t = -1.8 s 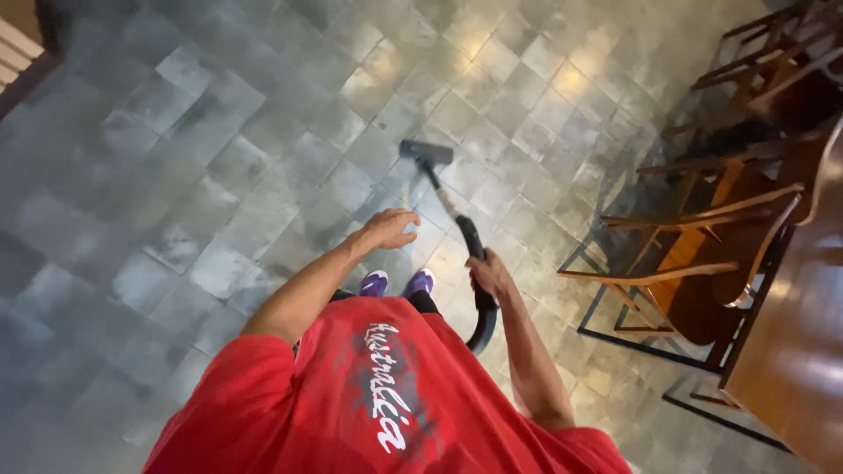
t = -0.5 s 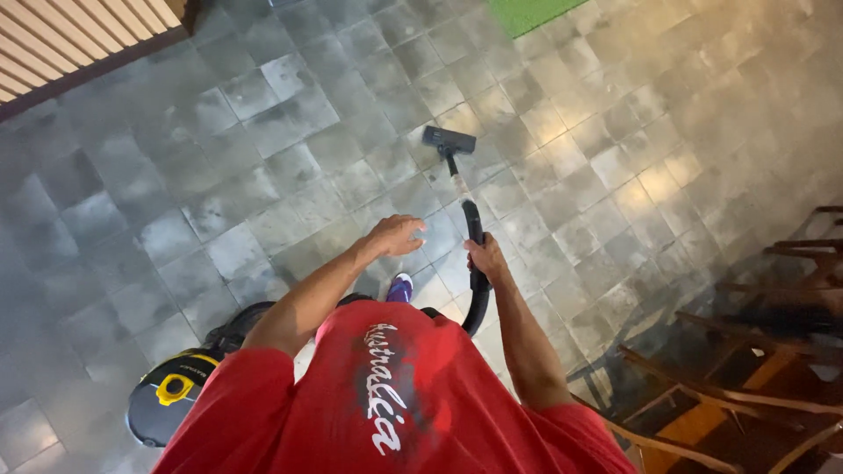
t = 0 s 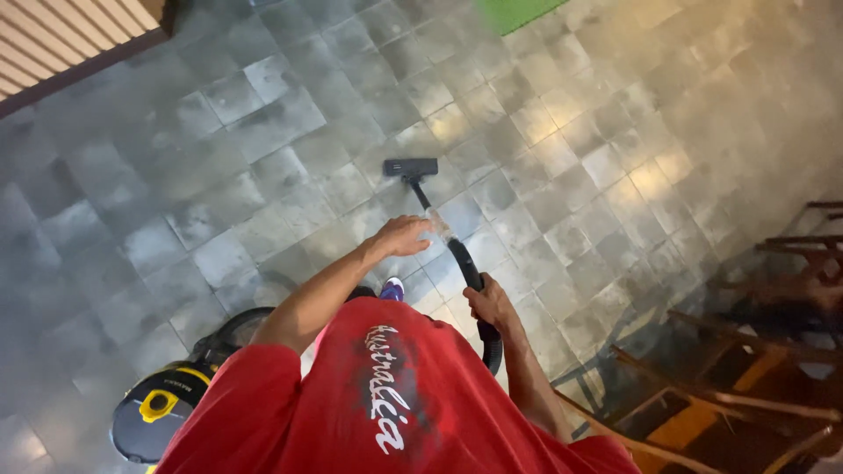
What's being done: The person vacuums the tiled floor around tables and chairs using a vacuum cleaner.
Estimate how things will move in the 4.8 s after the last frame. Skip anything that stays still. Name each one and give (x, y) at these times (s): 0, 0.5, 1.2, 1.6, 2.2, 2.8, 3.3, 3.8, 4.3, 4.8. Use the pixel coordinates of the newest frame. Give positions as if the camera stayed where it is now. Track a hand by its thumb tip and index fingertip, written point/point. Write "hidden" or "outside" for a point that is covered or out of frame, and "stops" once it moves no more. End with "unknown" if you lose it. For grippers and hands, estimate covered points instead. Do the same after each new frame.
vacuum wand with black hose and floor nozzle: (448, 236) (469, 184) (473, 240) (490, 217) (494, 212) (488, 244) (501, 186) (456, 201) (454, 210) (485, 183)
left hand: (428, 245)/(431, 230) (420, 239)/(421, 226) (445, 228)/(448, 215) (452, 233)/(457, 221) (448, 227)/(452, 215) (447, 235)/(454, 225) (446, 213)/(454, 203) (425, 181)/(433, 174) (417, 181)/(427, 176) (394, 166)/(406, 161)
right hand: (467, 290)/(473, 290) (474, 224)/(477, 228) (482, 296)/(487, 295) (481, 266)/(488, 264) (483, 259)/(489, 258) (473, 292)/(478, 293) (476, 224)/(482, 227) (432, 246)/(438, 248) (419, 248)/(427, 253) (451, 208)/(458, 214)

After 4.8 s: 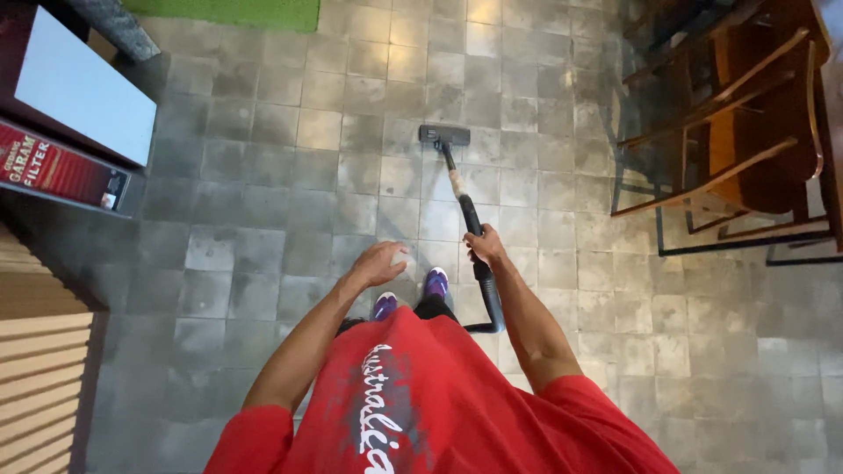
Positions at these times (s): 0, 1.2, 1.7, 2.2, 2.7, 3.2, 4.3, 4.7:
vacuum wand with black hose and floor nozzle: (461, 195) (503, 216) (494, 206) (487, 250) (496, 287) (513, 233) (540, 188) (548, 232)
left hand: (405, 264)/(405, 251) (448, 280)/(447, 267) (437, 271)/(435, 259) (448, 282)/(448, 270) (452, 297)/(453, 285) (454, 267)/(455, 254) (495, 220)/(493, 209) (511, 234)/(511, 223)
right hand: (465, 237)/(472, 233) (504, 257)/(509, 255) (501, 245)/(504, 245) (499, 297)/(504, 295) (499, 340)/(505, 337) (509, 278)/(512, 279) (543, 225)/(545, 228) (555, 279)/(558, 282)

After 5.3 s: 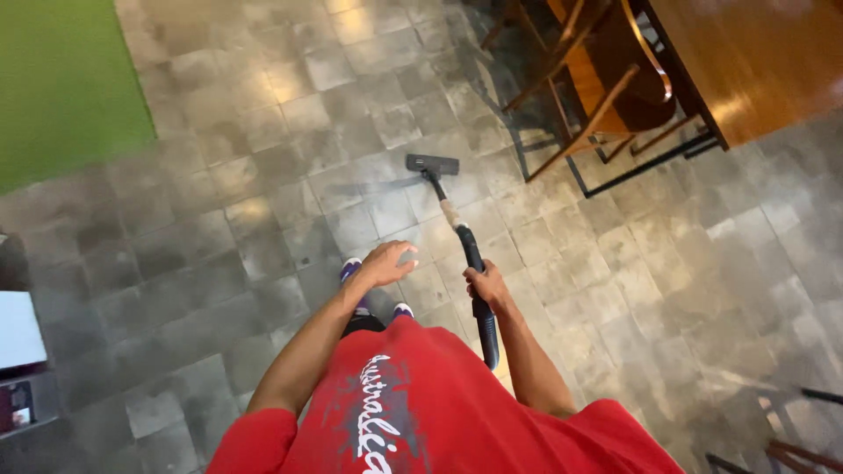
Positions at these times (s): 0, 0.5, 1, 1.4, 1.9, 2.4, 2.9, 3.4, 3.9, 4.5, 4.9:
vacuum wand with black hose and floor nozzle: (460, 226) (451, 172) (465, 216) (480, 265) (494, 245) (504, 191) (501, 234) (505, 273) (495, 208) (483, 171) (467, 205)
left hand: (414, 264)/(413, 251) (399, 246)/(396, 234) (429, 244)/(429, 232) (454, 265)/(454, 252) (451, 269)/(450, 258) (441, 263)/(438, 258) (449, 256)/(450, 254) (457, 272)/(457, 268) (442, 254)/(442, 249) (420, 212)/(421, 208) (431, 210)/(432, 207)
right hand: (467, 271)/(471, 271) (457, 207)/(461, 210) (478, 260)/(485, 258) (495, 316)/(501, 314) (504, 291)/(510, 289) (507, 222)/(512, 225) (512, 275)/(517, 275) (516, 321)/(520, 324) (496, 248)/(501, 247) (483, 205)/(485, 208) (465, 247)/(470, 248)

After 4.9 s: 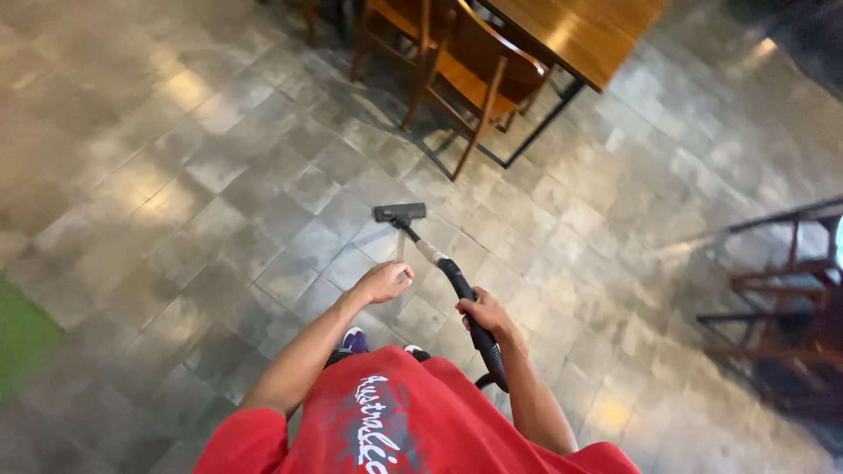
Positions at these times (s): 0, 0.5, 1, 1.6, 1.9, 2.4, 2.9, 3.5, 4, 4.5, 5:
vacuum wand with black hose and floor nozzle: (441, 262) (460, 286) (448, 226) (460, 229) (463, 266) (480, 268) (493, 212) (511, 226) (525, 275) (499, 247) (490, 226)
left hand: (409, 282)/(408, 276) (426, 288)/(426, 281) (403, 255)/(404, 249) (416, 251)/(417, 245) (433, 267)/(435, 261) (442, 268)/(443, 262) (457, 248)/(456, 242) (486, 248)/(485, 242) (503, 268)/(503, 263) (477, 256)/(477, 251) (452, 247)/(453, 242)
right hand: (459, 305)/(462, 301) (465, 338)/(471, 335) (448, 271)/(455, 263) (460, 270)/(466, 268) (464, 313)/(468, 311) (476, 319)/(482, 311) (492, 252)/(497, 244) (518, 264)/(519, 262) (534, 320)/(538, 315) (499, 290)/(504, 285) (487, 262)/(494, 263)

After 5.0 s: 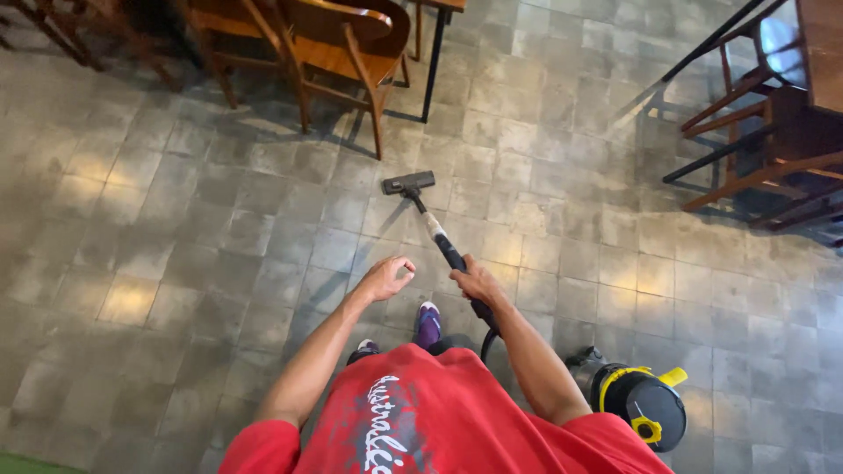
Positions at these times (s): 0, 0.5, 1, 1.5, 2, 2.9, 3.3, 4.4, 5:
vacuum wand with black hose and floor nozzle: (439, 236) (411, 254) (355, 206) (332, 179) (345, 186) (263, 152) (239, 139) (221, 138) (229, 147)
left hand: (412, 276)/(410, 269) (387, 272)/(386, 266) (324, 248)/(322, 243) (320, 222)/(318, 219) (324, 218)/(322, 216) (265, 201)/(263, 198) (242, 197)/(244, 193) (237, 199)/(236, 196) (237, 192)/(236, 189)
right hand: (452, 274)/(460, 268) (442, 295)/(445, 282) (389, 233)/(390, 223) (366, 203)/(368, 195) (392, 204)/(389, 193) (301, 168)/(301, 162) (274, 155)/(277, 152) (260, 151)/(262, 149) (273, 162)/(273, 158)

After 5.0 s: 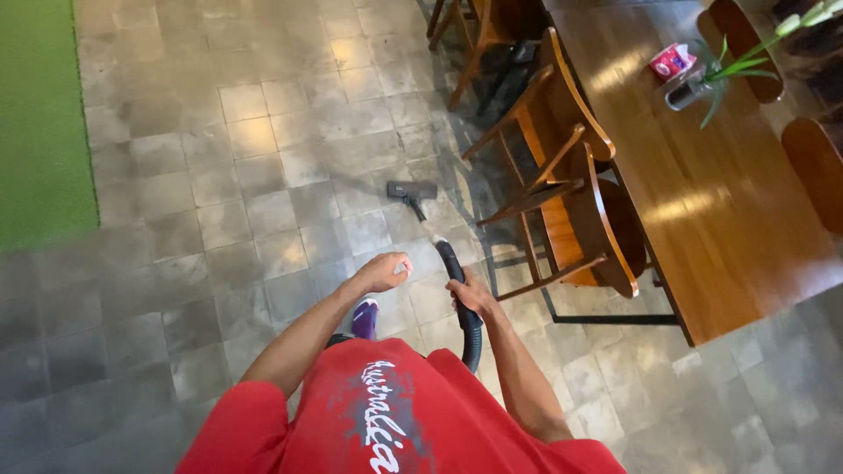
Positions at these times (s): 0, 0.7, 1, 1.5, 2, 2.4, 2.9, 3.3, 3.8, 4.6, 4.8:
vacuum wand with black hose and floor nozzle: (441, 242) (433, 278) (430, 241) (424, 229) (421, 278) (410, 241) (394, 225) (373, 275) (371, 244) (373, 163) (371, 165)
left hand: (406, 273)/(409, 268) (404, 283)/(406, 277) (400, 278)/(401, 272) (395, 275)/(396, 270) (397, 282)/(398, 276) (371, 287)/(372, 280) (342, 289)/(343, 283) (345, 291)/(345, 284) (341, 281)/(342, 274) (340, 263)/(337, 259) (340, 259)/(337, 256)
right hand: (449, 285)/(453, 279) (455, 326)/(456, 308) (444, 280)/(446, 274) (441, 265)/(443, 260) (454, 322)/(452, 304) (426, 275)/(427, 270) (407, 259)/(412, 254) (406, 313)/(406, 307) (398, 283)/(404, 271) (394, 190)/(399, 184) (393, 192)/(398, 186)

